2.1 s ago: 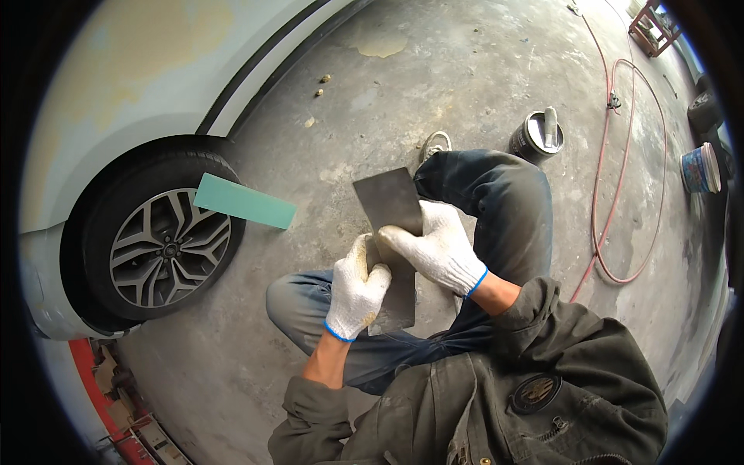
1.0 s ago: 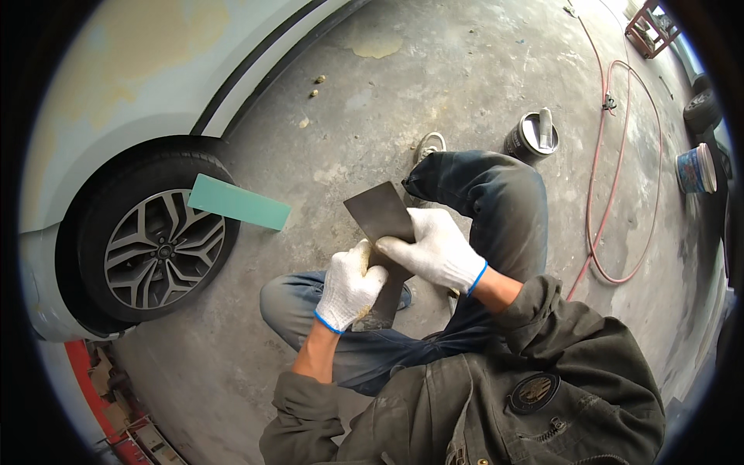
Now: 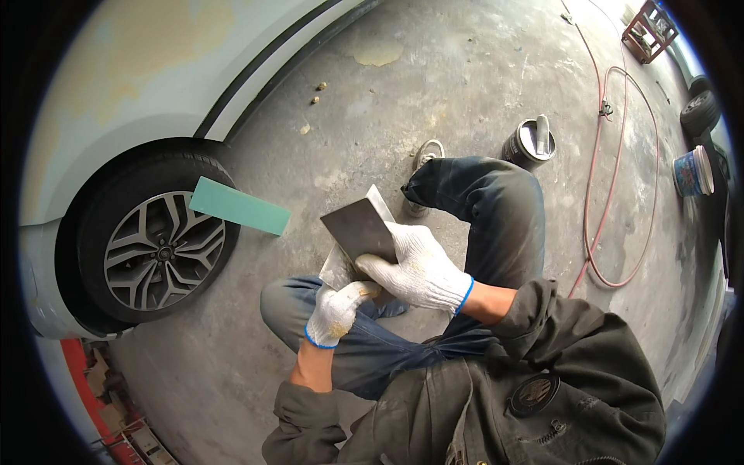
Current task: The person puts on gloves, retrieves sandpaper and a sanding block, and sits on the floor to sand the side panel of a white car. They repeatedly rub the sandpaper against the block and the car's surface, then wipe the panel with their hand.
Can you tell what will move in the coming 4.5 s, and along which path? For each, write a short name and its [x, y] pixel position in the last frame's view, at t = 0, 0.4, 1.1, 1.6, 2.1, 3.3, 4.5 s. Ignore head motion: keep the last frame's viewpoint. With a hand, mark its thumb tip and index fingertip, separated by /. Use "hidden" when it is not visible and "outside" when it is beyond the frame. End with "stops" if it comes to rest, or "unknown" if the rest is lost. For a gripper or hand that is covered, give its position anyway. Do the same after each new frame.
dark rectangular metal scraper: [362, 234] [380, 223] [375, 246] [367, 218] [382, 227] [393, 230] [388, 233]
smudged gray metal scraper: [345, 258] [342, 253] [351, 263] [380, 275] [331, 232] [341, 232] [342, 239]
left hand: [372, 292]/[373, 271] [362, 275]/[366, 256] [363, 260]/[361, 251] [365, 275]/[369, 269] [352, 236]/[351, 245] [354, 233]/[343, 223] [353, 238]/[342, 220]
right hand: [371, 253]/[370, 237] [377, 242]/[376, 230] [373, 260]/[375, 249] [373, 243]/[373, 228] [376, 237]/[378, 224] [382, 236]/[383, 230] [376, 243]/[376, 232]

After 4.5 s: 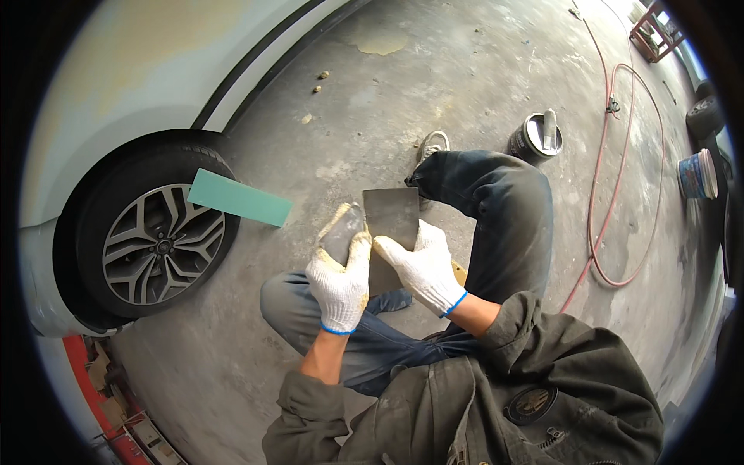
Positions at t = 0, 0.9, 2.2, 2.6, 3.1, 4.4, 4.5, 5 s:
dark rectangular metal scraper: [392, 230] [398, 221] [418, 202] [406, 221] [392, 229] [396, 226] [393, 230] [383, 201]
smudged gray metal scraper: [344, 236] [360, 262] [376, 242] [374, 241] [392, 278] [353, 248] [353, 246] [363, 260]
left hand: [355, 235]/[344, 216] [370, 246]/[359, 230] [380, 231]/[370, 206] [380, 237]/[379, 228] [377, 254]/[377, 242] [374, 261]/[372, 256] [375, 264]/[373, 256] [352, 245]/[357, 241]
right hand: [379, 240]/[380, 229] [384, 228]/[385, 221] [405, 211]/[416, 188] [395, 235]/[397, 224] [394, 243]/[393, 230] [385, 242]/[386, 232] [384, 245]/[384, 234] [373, 217]/[375, 207]

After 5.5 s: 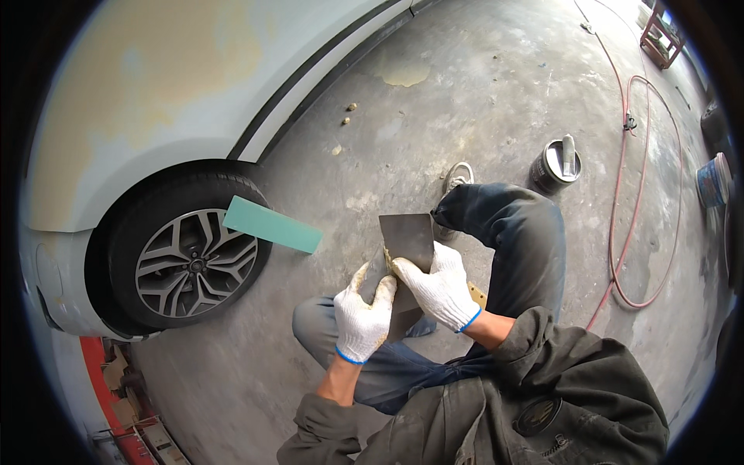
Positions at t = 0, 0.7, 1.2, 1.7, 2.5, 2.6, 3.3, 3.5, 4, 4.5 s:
dark rectangular metal scraper: [408, 251] [414, 251] [415, 248] [417, 240] [414, 193] [400, 215] [392, 222] [391, 223] [387, 227] [401, 305]
smudged gray metal scraper: [378, 285] [362, 262] [393, 309] [397, 278] [387, 275] [384, 272] [355, 266] [352, 266] [368, 288] [338, 299]
left hand: [390, 279]/[378, 264] [366, 265]/[361, 250] [392, 283]/[383, 265] [388, 263]/[378, 251] [365, 248]/[377, 245] [356, 241]/[368, 237] [324, 235]/[343, 236] [323, 240]/[339, 240] [348, 260]/[356, 257] [324, 280]/[344, 277]
right hand: [400, 260]/[401, 252] [402, 256]/[406, 247] [403, 258]/[405, 250] [400, 254]/[401, 248] [403, 200]/[406, 191] [386, 233]/[388, 221] [394, 242]/[368, 227] [384, 268]/[358, 251] [389, 239]/[390, 233] [395, 285]/[403, 296]

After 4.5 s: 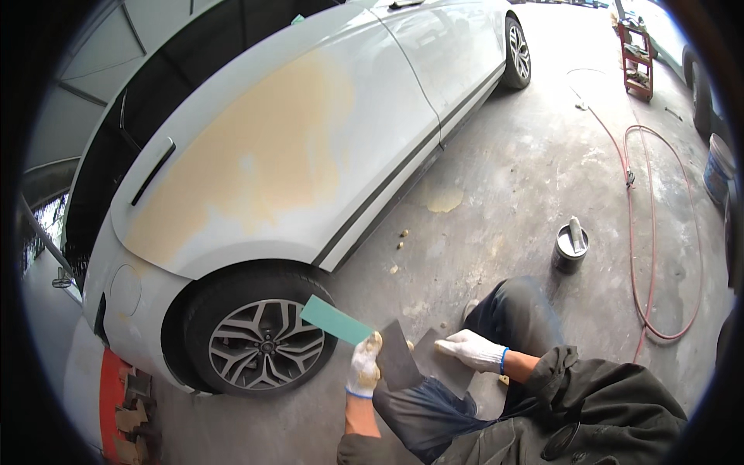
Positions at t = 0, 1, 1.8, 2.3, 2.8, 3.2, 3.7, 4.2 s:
dark rectangular metal scraper: [443, 362] [476, 334] [412, 371] [415, 322] [370, 347] [395, 332] [427, 310] [464, 282]
smudged gray metal scraper: [396, 356] [402, 336] [413, 332] [367, 372] [369, 383] [395, 368] [428, 348] [465, 321]
yellow sanding block with holes: [508, 374] [508, 374] [508, 374] [508, 374] [508, 374] [542, 363] [556, 290] hidden
left hand: [387, 341]/[401, 341] [377, 311]/[387, 318] [379, 316]/[395, 317] [334, 336]/[347, 356] [353, 337]/[358, 344] [378, 349]/[376, 349] [407, 315]/[417, 329] [452, 287]/[459, 298]
right hand: [438, 344]/[445, 357] [472, 322]/[471, 334] [412, 358]/[415, 360] [423, 331]/[425, 339] [529, 345]/[539, 335] [545, 381]/[551, 366] [563, 311]/[573, 287] [469, 267]/[470, 279]

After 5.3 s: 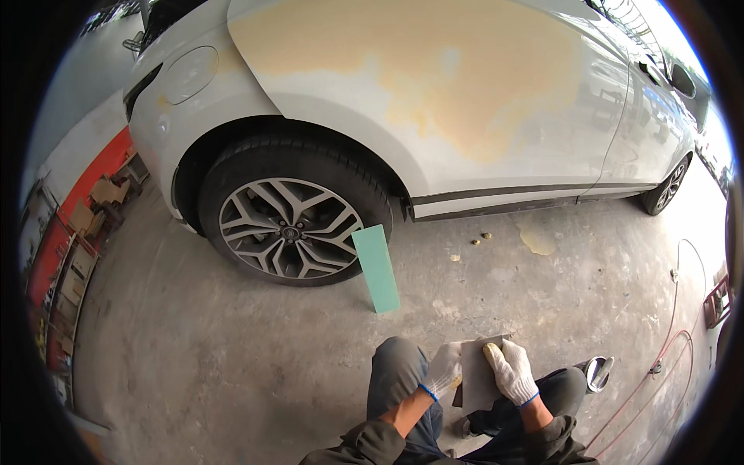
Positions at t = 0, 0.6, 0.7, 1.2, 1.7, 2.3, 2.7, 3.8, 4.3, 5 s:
dark rectangular metal scraper: [482, 372] [497, 415] [507, 403] [529, 372] [499, 397] [563, 378] [548, 359] [525, 371] [529, 371] [526, 381]
smudged gray metal scraper: [459, 393] [464, 346] [473, 379] [485, 369] [496, 346] [522, 317] [512, 349] [506, 342] [506, 339] [507, 364]
left hand: [472, 347]/[477, 346] [458, 313]/[475, 324] [483, 338]/[499, 355] [470, 355]/[477, 360] [480, 330]/[474, 338] [513, 336]/[513, 322] [510, 356]/[511, 344] [508, 367]/[496, 370] [504, 367]/[496, 369] [516, 374]/[516, 366]
right hand: [489, 350]/[486, 352] [511, 400]/[502, 390] [530, 390]/[520, 370] [542, 352]/[531, 355] [520, 371]/[511, 375] [575, 363]/[573, 358] [552, 350]/[550, 344] [531, 359]/[529, 355] [536, 360]/[533, 357] [528, 374]/[531, 363]

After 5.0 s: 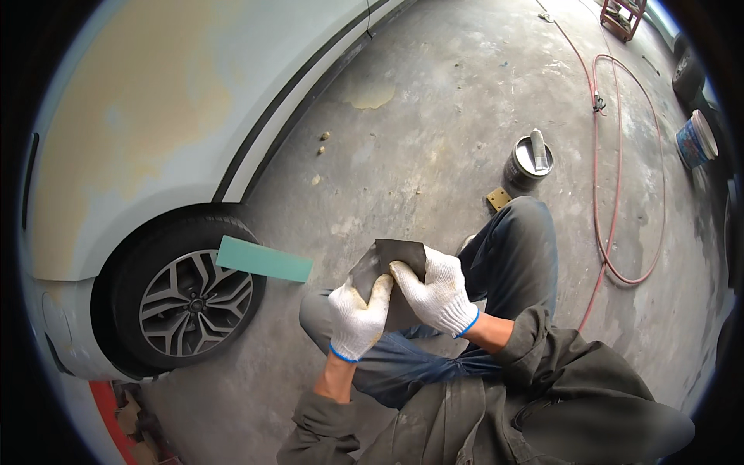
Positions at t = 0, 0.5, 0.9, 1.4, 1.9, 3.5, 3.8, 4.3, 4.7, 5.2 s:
dark rectangular metal scraper: [402, 273] [386, 289] [403, 272] [388, 276] [394, 263] [410, 238] [415, 239] [417, 281] [412, 249] [409, 255]
smudged gray metal scraper: [367, 274] [376, 314] [361, 260] [369, 282] [393, 316] [404, 276] [406, 266] [383, 298] [375, 258] [378, 260]
left hand: [387, 274]/[382, 265] [386, 290]/[390, 282] [374, 270]/[368, 279] [382, 283]/[382, 270] [386, 288]/[385, 280] [409, 286]/[411, 293] [412, 287]/[412, 280] [389, 272]/[397, 241] [383, 261]/[368, 239] [390, 266]/[379, 263]
right hand: [396, 266]/[392, 251] [389, 284]/[385, 271] [394, 259]/[394, 256] [383, 275]/[381, 263] [390, 268]/[383, 252] [396, 227]/[398, 228] [397, 234]/[399, 231] [404, 259]/[395, 258] [405, 233]/[400, 229] [399, 247]/[400, 242]

